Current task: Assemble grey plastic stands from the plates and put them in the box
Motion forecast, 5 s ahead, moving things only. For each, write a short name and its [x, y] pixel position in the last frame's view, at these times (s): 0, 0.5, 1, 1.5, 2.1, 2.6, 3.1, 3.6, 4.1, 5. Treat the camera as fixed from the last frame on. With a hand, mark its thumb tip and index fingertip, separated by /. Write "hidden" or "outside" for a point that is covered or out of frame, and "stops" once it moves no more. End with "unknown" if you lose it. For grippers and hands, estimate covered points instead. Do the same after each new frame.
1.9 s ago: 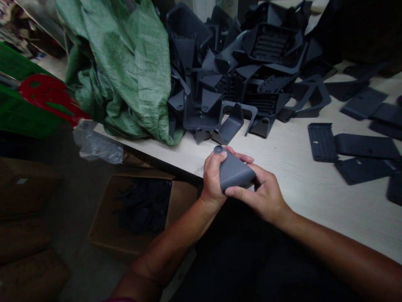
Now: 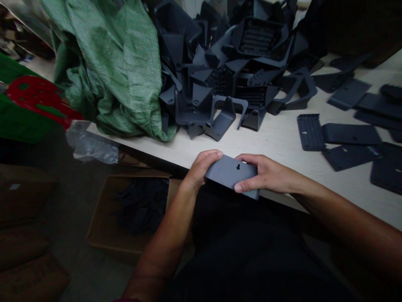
grey plastic stand with keyhole plate: [232, 174] [240, 172] [260, 170] [259, 177] [255, 188] [244, 193] [171, 210] hidden hidden hidden
grey ribbed U-shaped bracket: [254, 110] [254, 110] [254, 110] [254, 110] [254, 110] [254, 110] [254, 110] [254, 110] [254, 110] [272, 107]
left hand: [223, 152]/[218, 164] [224, 169]/[223, 173] [248, 193]/[248, 176] [260, 159]/[262, 160] [253, 171]/[258, 170] [241, 176]/[250, 178] [162, 197]/[173, 193] [173, 210]/[176, 211] [185, 204]/[188, 208] [183, 202]/[187, 196]
right hand: [236, 190]/[231, 171] [253, 149]/[251, 151] [268, 162]/[253, 164] [262, 189]/[249, 179] [266, 200]/[252, 191] [260, 202]/[243, 195] [245, 190]/[239, 182] [248, 184]/[244, 180] [244, 169]/[242, 166] [279, 103]/[281, 116]

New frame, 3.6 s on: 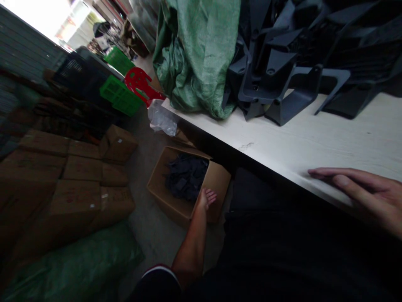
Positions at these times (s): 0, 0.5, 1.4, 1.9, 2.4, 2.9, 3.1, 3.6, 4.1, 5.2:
grey ribbed U-shaped bracket: [353, 94] [353, 94] outside [348, 155] [280, 167] [275, 173] [277, 173] [279, 175] [276, 169] [271, 164]
grey keyhole cover plate: outside outside outside outside outside outside outside [383, 149] [339, 152] [288, 164]
left hand: [209, 186]/[211, 188] [222, 185]/[223, 189] [226, 179]/[228, 176] [304, 177]/[298, 157] [300, 151]/[321, 161] [291, 154]/[328, 158] [294, 155]/[320, 165] [284, 149]/[318, 177] [255, 140]/[290, 145] [267, 137]/[299, 142]
right hand: [325, 177]/[314, 174] [323, 157]/[314, 157] outside outside outside outside outside outside [354, 172]/[358, 150] [295, 190]/[300, 165]

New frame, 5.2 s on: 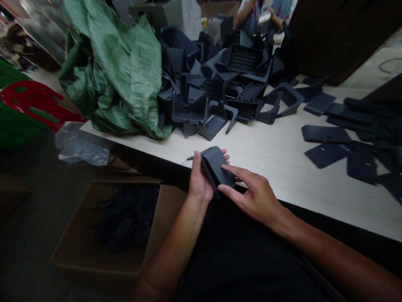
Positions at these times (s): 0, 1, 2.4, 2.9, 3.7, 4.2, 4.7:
grey ribbed U-shaped bracket: [209, 172] [209, 168] [207, 151] [206, 148] [209, 148] [207, 133] [201, 137]
grey keyhole cover plate: [219, 169] [219, 164] [208, 136] [201, 128] [205, 127] [203, 120] [196, 133]
left hand: [194, 150]/[219, 151] [198, 148]/[222, 149] [202, 118]/[210, 129] [193, 114]/[193, 138] [202, 133]/[196, 149] [193, 131]/[195, 147] [202, 122]/[210, 125]
right hand: [221, 187]/[221, 167] [219, 189]/[220, 165] [210, 153]/[216, 155] [212, 133]/[215, 143] [205, 118]/[222, 137] [229, 119]/[225, 135] [201, 150]/[201, 153]

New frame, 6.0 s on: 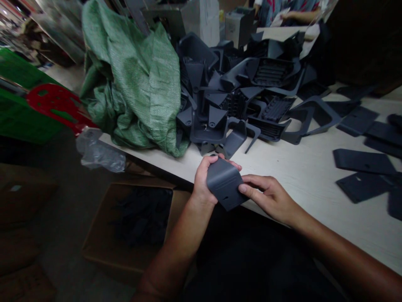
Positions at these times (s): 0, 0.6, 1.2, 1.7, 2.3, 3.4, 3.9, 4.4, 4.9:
grey ribbed U-shaped bracket: [223, 178] [229, 175] [236, 182] [234, 187] [239, 180] [253, 174] [240, 177] [233, 182] [204, 214]
grey keyhole cover plate: [229, 188] [234, 187] [239, 179] [236, 183] [240, 177] [254, 177] [242, 192] [238, 195] hidden
left hand: [217, 157]/[223, 158] [222, 157]/[226, 158] [214, 160]/[218, 162] [212, 152]/[220, 159] [219, 159]/[219, 170] [244, 193]/[245, 190] [236, 162]/[246, 166] [226, 167]/[236, 169] [195, 197]/[212, 202]
right hand: [239, 187]/[230, 185] [237, 187]/[227, 176] [247, 172]/[245, 182] [237, 191]/[235, 181] [246, 167]/[243, 167] [263, 161]/[252, 167] [240, 192]/[236, 188] [236, 195]/[234, 192] [225, 209]/[221, 199]

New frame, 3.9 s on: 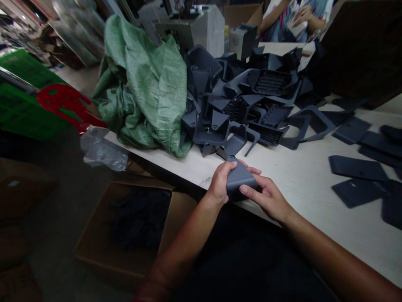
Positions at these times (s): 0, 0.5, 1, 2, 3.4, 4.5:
grey ribbed U-shaped bracket: [239, 176] [233, 180] [204, 210] hidden hidden hidden
left hand: [236, 162]/[246, 166] [226, 165]/[236, 169] [196, 193]/[212, 200] [178, 223]/[182, 225] [202, 137]/[195, 130] [189, 145]/[196, 145]
right hand: [239, 189]/[235, 186] [236, 191]/[233, 190] [225, 206]/[221, 197] [239, 184]/[239, 186] [233, 161]/[232, 160] [233, 162]/[232, 159]

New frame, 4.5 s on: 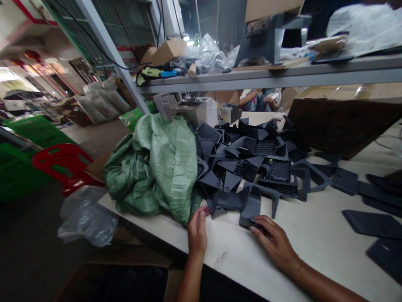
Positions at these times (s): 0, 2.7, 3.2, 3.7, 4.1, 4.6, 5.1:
grey ribbed U-shaped bracket: [251, 209] outside outside outside [293, 284] [286, 283] [286, 282]
grey keyhole cover plate: [344, 181] [337, 181] [326, 241] [329, 243] [331, 293] [312, 294] [311, 291]
left hand: [202, 210]/[207, 207] outside [284, 288]/[313, 276] [271, 267]/[308, 264] [273, 258]/[291, 245] [274, 259]/[292, 251] [275, 258]/[293, 251]
right hand: [253, 229]/[251, 224] [328, 180]/[327, 174] [338, 261]/[317, 233] [335, 265]/[323, 236] outside/[329, 280] outside/[307, 284] outside/[308, 282]

